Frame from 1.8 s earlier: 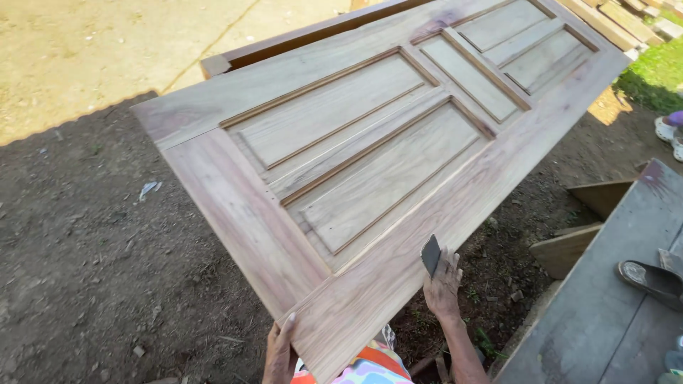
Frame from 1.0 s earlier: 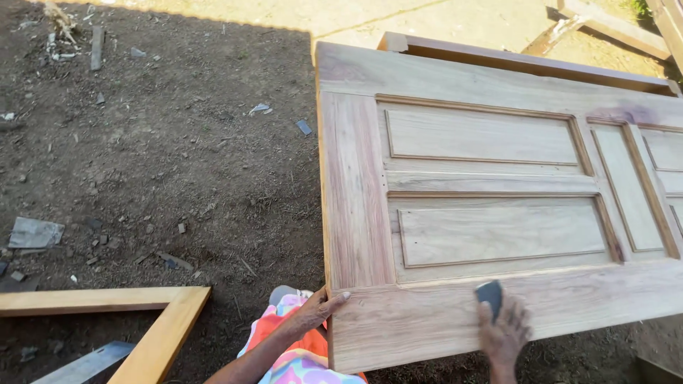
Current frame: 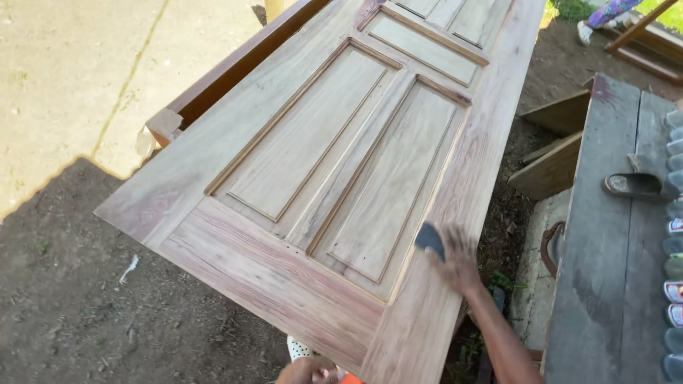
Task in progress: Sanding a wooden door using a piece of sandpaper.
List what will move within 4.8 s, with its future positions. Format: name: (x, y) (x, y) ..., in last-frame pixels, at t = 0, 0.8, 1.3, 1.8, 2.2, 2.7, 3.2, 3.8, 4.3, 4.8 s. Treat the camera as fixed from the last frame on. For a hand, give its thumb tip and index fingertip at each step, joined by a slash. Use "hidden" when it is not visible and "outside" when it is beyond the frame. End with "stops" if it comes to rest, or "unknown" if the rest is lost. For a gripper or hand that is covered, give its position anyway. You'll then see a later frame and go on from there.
dark sandpaper piece: (430, 241) (386, 305) (381, 303) (246, 254) (190, 204) (179, 184) (255, 99) (155, 158) (221, 97) (208, 93)
left hand: (331, 374)/(323, 368) (243, 258)/(233, 222) (186, 209)/(161, 186) (166, 189)/(160, 194) (162, 183)/(165, 198) (150, 171)/(164, 186) (143, 179)/(154, 190) (148, 177)/(165, 183) (78, 182)/(82, 183) (115, 130)/(115, 134)
right hand: (425, 254)/(440, 222) (384, 319)/(398, 284) (379, 311)/(405, 289) (245, 269)/(258, 234) (183, 219)/(199, 187) (172, 194)/(190, 166) (245, 105)/(263, 89) (146, 166)/(171, 145) (214, 100)/(237, 87) (206, 95)/(235, 81)

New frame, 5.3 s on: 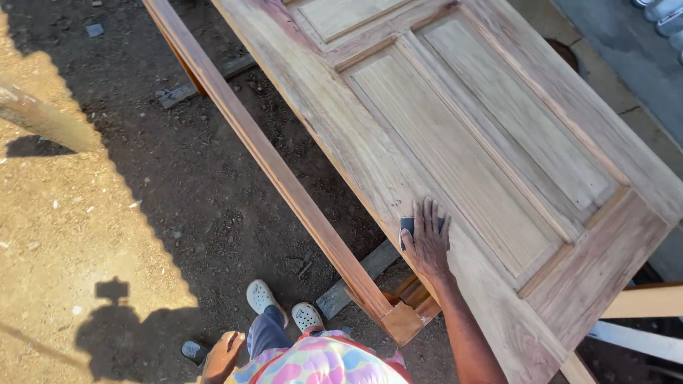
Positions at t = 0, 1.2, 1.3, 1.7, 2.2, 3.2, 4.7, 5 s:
dark sandpaper piece: (411, 231) (346, 140) (325, 114) (297, 92) (399, 183) (345, 86) (319, 66) (317, 70)
left hand: (244, 332)/(242, 331) (255, 49)/(248, 28) (254, 47)/(246, 27) (257, 44)/(251, 27) (241, 3)/outside (258, 2)/outside stops
right hand: (405, 229)/(419, 203) (325, 113)/(351, 94) (300, 86)/(325, 69) (275, 66)/(303, 46) (384, 146)/(418, 140) (326, 59)/(347, 40) (323, 31)/(341, 24) (379, 19)/(389, 5)

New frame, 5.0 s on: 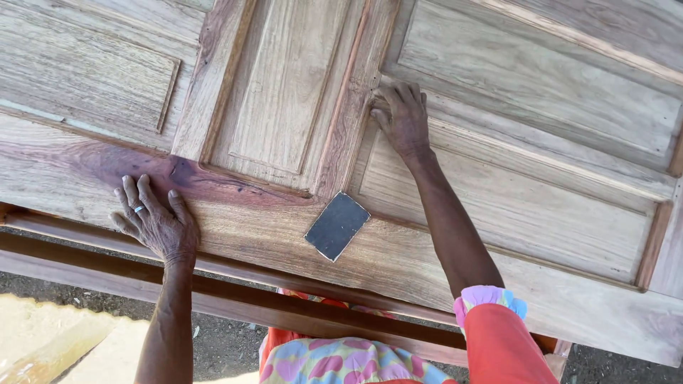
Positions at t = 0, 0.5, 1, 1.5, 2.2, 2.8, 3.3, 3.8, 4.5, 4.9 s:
dark sandpaper piece: (337, 226) (337, 226) (337, 226) (337, 226) (337, 226) (337, 226) (337, 226) (337, 262) (332, 165) (342, 132)
left hand: (172, 190)/(141, 177) (169, 199)/(136, 187) (166, 198)/(134, 186) (167, 202)/(134, 188) (169, 204)/(135, 189) (165, 203)/(133, 188) (182, 198)/(155, 183) (354, 282)/(338, 246) (345, 175)/(317, 135) (362, 148)/(334, 122)
right hand: (376, 111)/(384, 88) (370, 107)/(367, 97) (376, 114)/(368, 102) (376, 122)/(369, 110) (383, 137)/(376, 124) (436, 165)/(444, 161) (578, 332)/(620, 337) (542, 286)/(558, 281) stops

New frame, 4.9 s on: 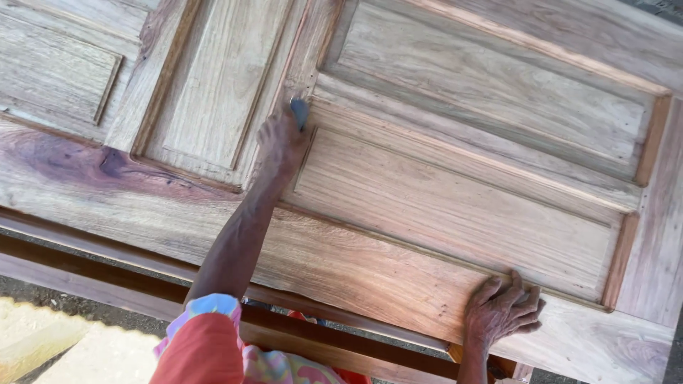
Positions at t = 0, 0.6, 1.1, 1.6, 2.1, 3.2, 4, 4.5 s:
dark sandpaper piece: (298, 112) (305, 107) (312, 107) (293, 126) (311, 116) (285, 134) (310, 106) (301, 119)
left hand: (311, 126)/(281, 98) (313, 124)/(296, 102) (316, 123)/(300, 100) (306, 135)/(289, 117) (324, 130)/(306, 107) (298, 146)/(284, 127) (317, 120)/(298, 104) (311, 130)/(294, 118)
right hand: (498, 279)/(516, 274) (498, 281)/(515, 275) (494, 282)/(511, 279) (495, 283)/(514, 282) (501, 286)/(521, 287) (492, 275)/(513, 274) stops

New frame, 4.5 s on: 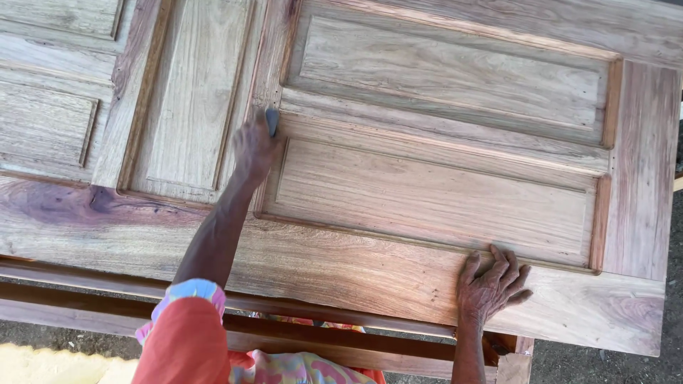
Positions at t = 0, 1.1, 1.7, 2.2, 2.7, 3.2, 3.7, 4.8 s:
dark sandpaper piece: (271, 122) (288, 146) (299, 159) (316, 184) (400, 221) (439, 230) (497, 256) (510, 295)
left hand: (281, 131)/(264, 121) (291, 146)/(276, 136) (315, 151)/(285, 130) (317, 190)/(337, 190) (399, 230)/(393, 212) (446, 238)/(444, 215) (508, 261)/(509, 237) (496, 289)/(512, 284)
right hand: (476, 252)/(494, 248) (482, 240)/(498, 237) (485, 252)/(503, 249) (492, 259)/(510, 258) (492, 262)/(513, 257) (499, 266)/(520, 261) (504, 282)/(531, 274) (621, 324)/(650, 332)

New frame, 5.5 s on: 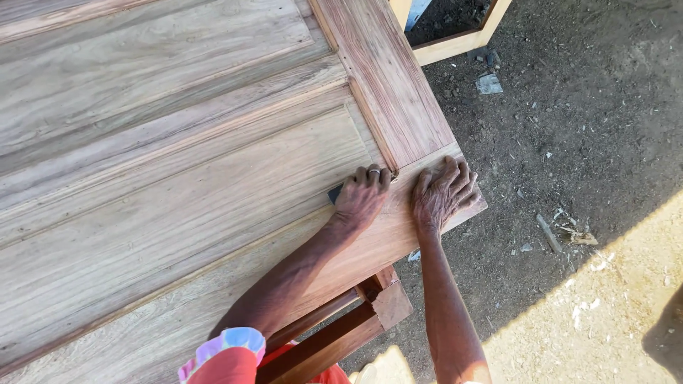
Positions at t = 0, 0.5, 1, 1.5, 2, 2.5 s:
dark sandpaper piece: (341, 192) (329, 197) (327, 199) (367, 140) (200, 174) (206, 173)
left hand: (370, 181)/(367, 174) (357, 180)/(355, 172) (333, 198)/(335, 179) (368, 150)/(367, 131) (205, 155)/(170, 141) (208, 157)/(173, 143)
right hand: (426, 173)/(451, 160) (429, 170)/(454, 157) (430, 171)/(456, 158) (432, 169)/(458, 156) (409, 156)/(402, 153) (415, 142)/(420, 147)

